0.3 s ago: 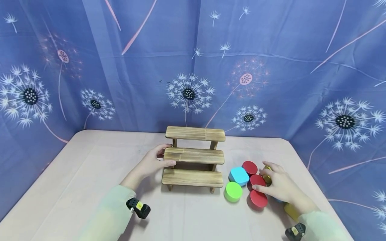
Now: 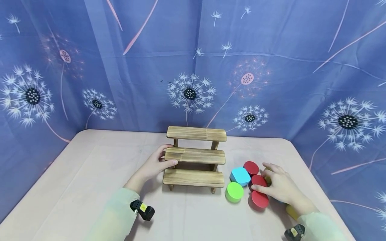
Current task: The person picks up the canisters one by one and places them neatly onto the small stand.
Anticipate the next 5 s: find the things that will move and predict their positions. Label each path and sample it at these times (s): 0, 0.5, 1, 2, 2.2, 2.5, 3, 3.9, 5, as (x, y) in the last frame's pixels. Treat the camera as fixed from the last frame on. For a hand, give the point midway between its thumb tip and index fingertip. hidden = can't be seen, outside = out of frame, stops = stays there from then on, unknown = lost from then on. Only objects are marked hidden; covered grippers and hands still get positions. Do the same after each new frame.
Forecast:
red round canister: (259, 182) (262, 180) (266, 175) (256, 162) (252, 158) (247, 154) (239, 147) (219, 134) (196, 128)
right hand: (260, 183) (262, 180) (266, 172) (257, 157) (254, 155) (250, 150) (241, 144) (222, 130) (197, 124)

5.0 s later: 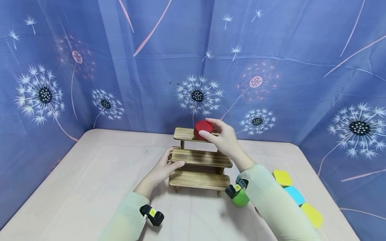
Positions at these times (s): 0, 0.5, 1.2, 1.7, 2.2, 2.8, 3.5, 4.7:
red round canister: (203, 130) (194, 129) (189, 128) (186, 127) stops
right hand: (205, 126) (195, 125) (190, 123) (188, 123) (187, 124) (189, 124) (197, 128) (215, 136)

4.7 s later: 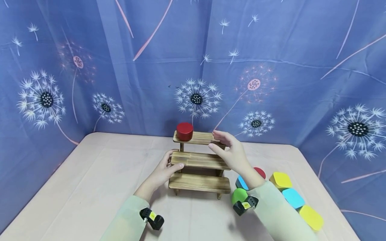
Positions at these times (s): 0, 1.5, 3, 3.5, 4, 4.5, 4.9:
right hand: (214, 138) (235, 150) (259, 163) (263, 167) (264, 170) (262, 172) (262, 173)

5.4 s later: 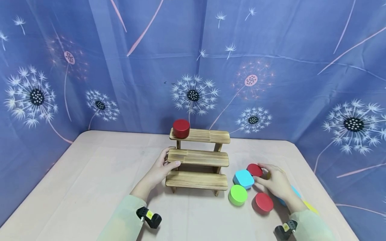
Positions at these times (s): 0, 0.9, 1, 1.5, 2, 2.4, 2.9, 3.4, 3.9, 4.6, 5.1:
red round canister: (255, 171) (256, 170) (256, 170) (256, 170) (258, 169) (260, 167) (259, 165) (258, 163) (255, 161) (250, 156) (248, 154)
right hand: (259, 170) (259, 169) (259, 168) (259, 168) (262, 167) (264, 164) (263, 163) (262, 160) (259, 158) (255, 153) (253, 151)

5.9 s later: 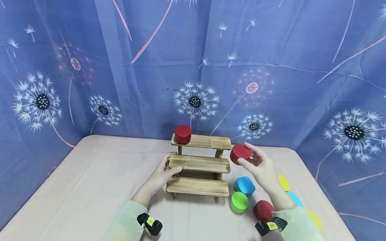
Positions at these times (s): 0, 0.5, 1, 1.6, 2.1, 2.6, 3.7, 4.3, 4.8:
red round canister: (240, 154) (237, 152) (231, 145) (221, 139) (215, 137) (210, 134) (206, 136) stops
right hand: (245, 152) (240, 149) (235, 142) (224, 136) (217, 132) (212, 129) (208, 132) stops

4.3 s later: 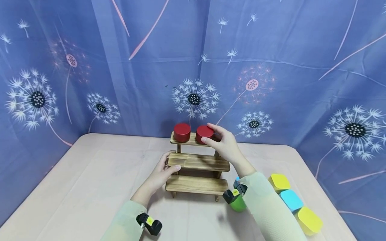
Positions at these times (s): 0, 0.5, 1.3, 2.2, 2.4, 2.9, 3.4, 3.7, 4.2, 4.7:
right hand: (206, 131) (208, 131) (223, 138) (236, 149) (239, 152) (244, 157) (247, 162) (252, 166) (257, 175) (258, 186)

